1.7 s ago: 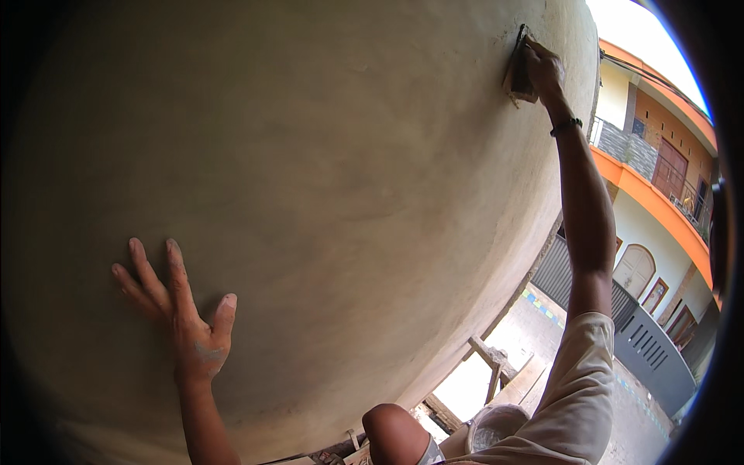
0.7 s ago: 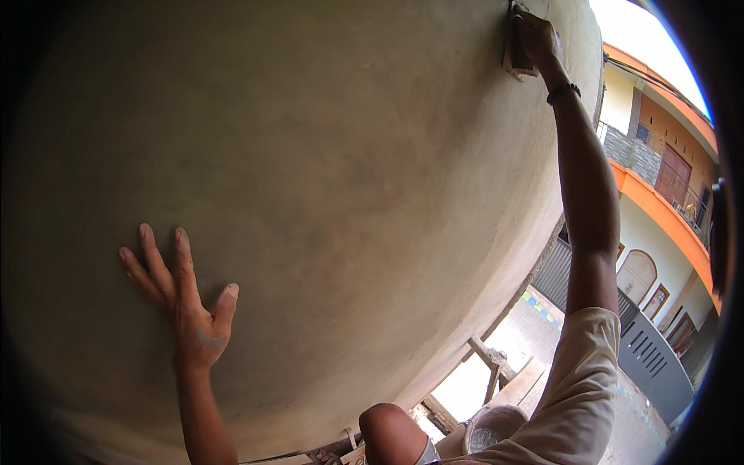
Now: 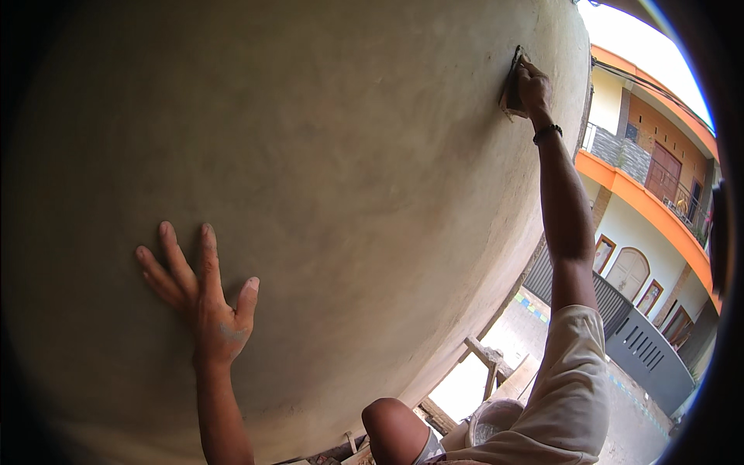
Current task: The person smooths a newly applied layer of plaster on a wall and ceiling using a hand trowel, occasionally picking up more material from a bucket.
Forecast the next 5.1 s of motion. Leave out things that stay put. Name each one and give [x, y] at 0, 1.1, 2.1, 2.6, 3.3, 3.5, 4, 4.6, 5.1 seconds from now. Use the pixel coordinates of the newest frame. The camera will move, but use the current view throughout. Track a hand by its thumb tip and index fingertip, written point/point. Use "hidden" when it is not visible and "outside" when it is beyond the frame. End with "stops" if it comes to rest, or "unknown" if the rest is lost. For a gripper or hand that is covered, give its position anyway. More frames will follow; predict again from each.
rectangular plastering trowel: [513, 84] [479, 104] [454, 123] [407, 137] [460, 167] [484, 168] [501, 127] [464, 144] [467, 148]
left hand: [248, 279]/[200, 227] [247, 281]/[210, 230] [220, 287]/[166, 224] unknown
right hand: [515, 70]/[515, 61] [488, 89]/[484, 76] [457, 108]/[453, 89] [416, 136]/[409, 113] [466, 168]/[463, 148] [490, 164]/[492, 145] [509, 113]/[509, 102] [478, 126]/[475, 109] [476, 131]/[475, 112]

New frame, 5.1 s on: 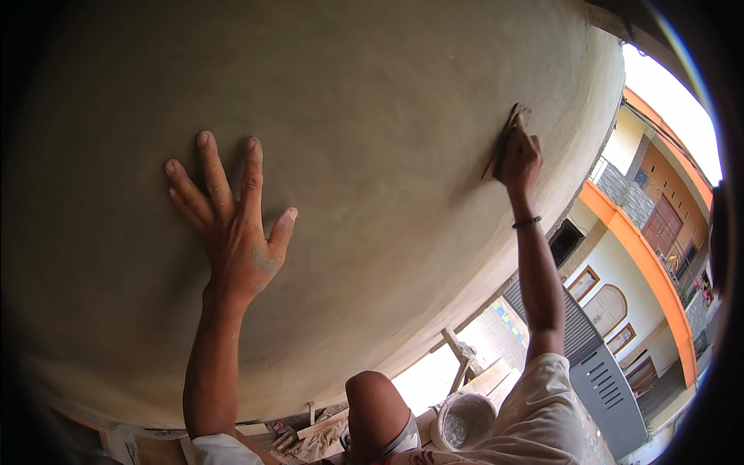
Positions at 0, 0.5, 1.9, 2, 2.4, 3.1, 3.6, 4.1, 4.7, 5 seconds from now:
rectangular plastering trowel: [503, 143] [514, 103] [560, 77] [556, 89] [558, 51] [495, 69] [488, 58] [463, 53] outside [465, 30]
left hand: [285, 208]/[251, 142] [284, 207]/[255, 142] [273, 215]/[250, 151] [276, 214]/[256, 150] [274, 217]/[252, 153] [294, 215]/[254, 141] [278, 205]/[217, 133] [278, 205]/[210, 133] [294, 213]/[260, 143] [293, 214]/[265, 139]
right hand: [516, 129]/[519, 112] [520, 88]/[521, 70] [566, 63]/[568, 58] [565, 71]/[564, 64] [565, 32]/[564, 33] [511, 50]/[509, 32] [493, 34]/[489, 14] [466, 44]/[458, 14] outside [476, 17]/outside

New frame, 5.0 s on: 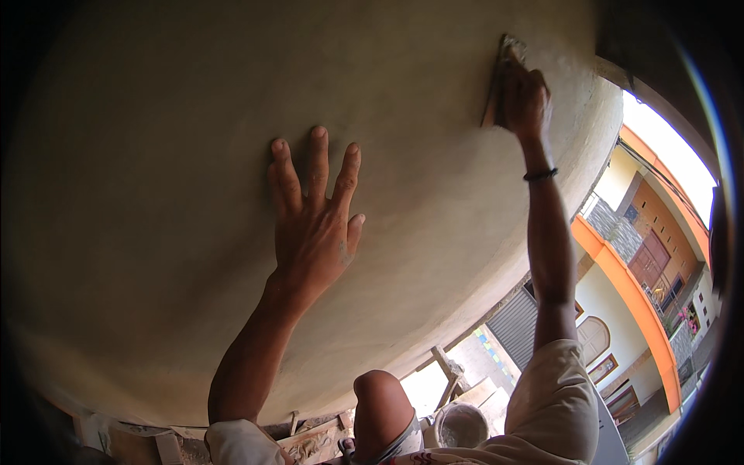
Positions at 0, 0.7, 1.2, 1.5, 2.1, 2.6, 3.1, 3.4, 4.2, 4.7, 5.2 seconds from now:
rectangular plastering trowel: [501, 81] [496, 129] [466, 79] [485, 128] [463, 217] [450, 192] [422, 174] [476, 139] [452, 207] [429, 301] [439, 305]
left hand: [356, 216]/[354, 147] [363, 207]/[347, 136] [359, 210]/[345, 145] [339, 207]/[319, 140] [364, 212]/[347, 143] [361, 213]/[340, 143] [347, 212]/[319, 140] [302, 189]/[259, 125] [288, 179]/[240, 120] [272, 177]/[262, 133] [269, 173]/[247, 125]
right hand: [512, 73]/[510, 54] [495, 134]/[494, 105] [476, 51]/[467, 28] [492, 122]/[495, 97] [456, 220]/[462, 196] [447, 198]/[449, 172] [426, 189]/[417, 160] [488, 131]/[484, 110] [450, 219]/[460, 197] [430, 296]/[445, 283] [448, 299]/[459, 291]

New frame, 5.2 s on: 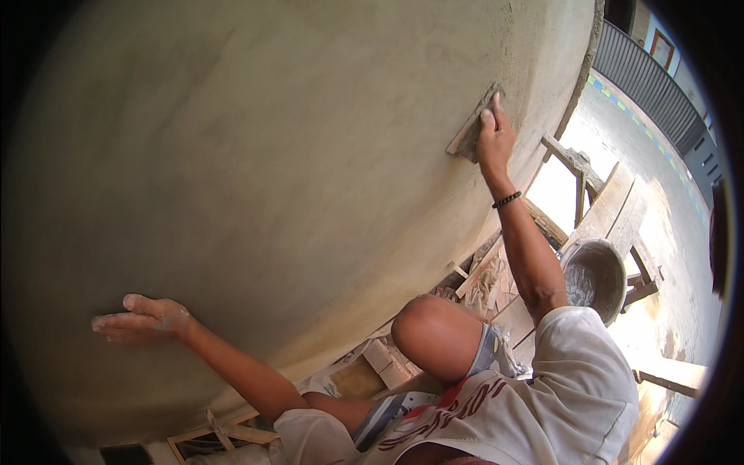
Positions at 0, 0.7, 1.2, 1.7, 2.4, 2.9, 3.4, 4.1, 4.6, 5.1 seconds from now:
rectangular plastering trowel: [473, 127] [354, 147] [282, 136] [258, 167] [426, 163] [448, 177] [467, 115] [464, 136] [466, 112] [463, 114]
right hand: [480, 110]/[490, 87] [366, 169]/[345, 138] [315, 164]/[270, 135] [289, 186]/[243, 168] [424, 172]/[431, 144] [454, 168]/[466, 149] [478, 107]/[486, 85] [470, 129]/[473, 106] [475, 108]/[480, 84] [474, 106]/[480, 82]

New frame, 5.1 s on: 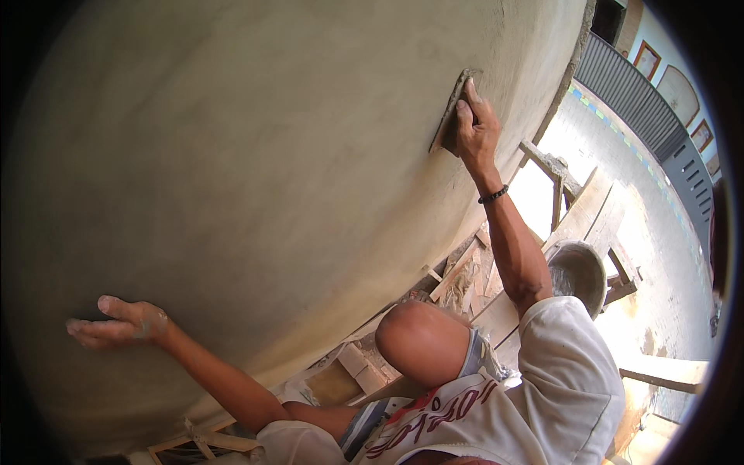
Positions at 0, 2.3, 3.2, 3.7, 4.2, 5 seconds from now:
rectangular plastering trowel: [452, 115] [427, 85] [394, 106] [321, 143] [412, 217] [430, 206]
left hand: [103, 295]/[72, 317] [98, 291]/[68, 313] [105, 289]/[72, 310] [110, 279]/[75, 301] [103, 291]/[73, 311] [103, 292]/[74, 308]
right hand: [464, 107]/[472, 84] [427, 85]/[428, 49] [397, 103]/[406, 57] [326, 159]/[308, 117] [422, 207]/[435, 190] [439, 191]/[446, 184]

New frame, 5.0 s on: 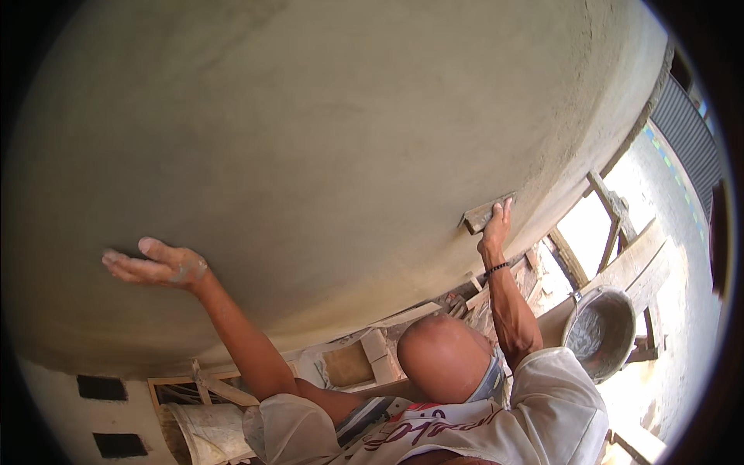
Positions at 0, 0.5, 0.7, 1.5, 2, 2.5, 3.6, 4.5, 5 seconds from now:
rectangular plastering trowel: [485, 216] [351, 151] [400, 66] outside hidden hidden hidden hidden hidden
left hand: [141, 242]/[109, 252] [153, 238]/[115, 250] [151, 240]/[114, 250] [146, 268]/[109, 283] [154, 243]/[114, 258] [113, 288]/[89, 299] [126, 288]/[99, 287] [171, 257]/[105, 258] [182, 214]/[125, 217]
right hand: [496, 203]/[505, 197] [370, 170]/[326, 138] [411, 70]/[385, 13] unknown

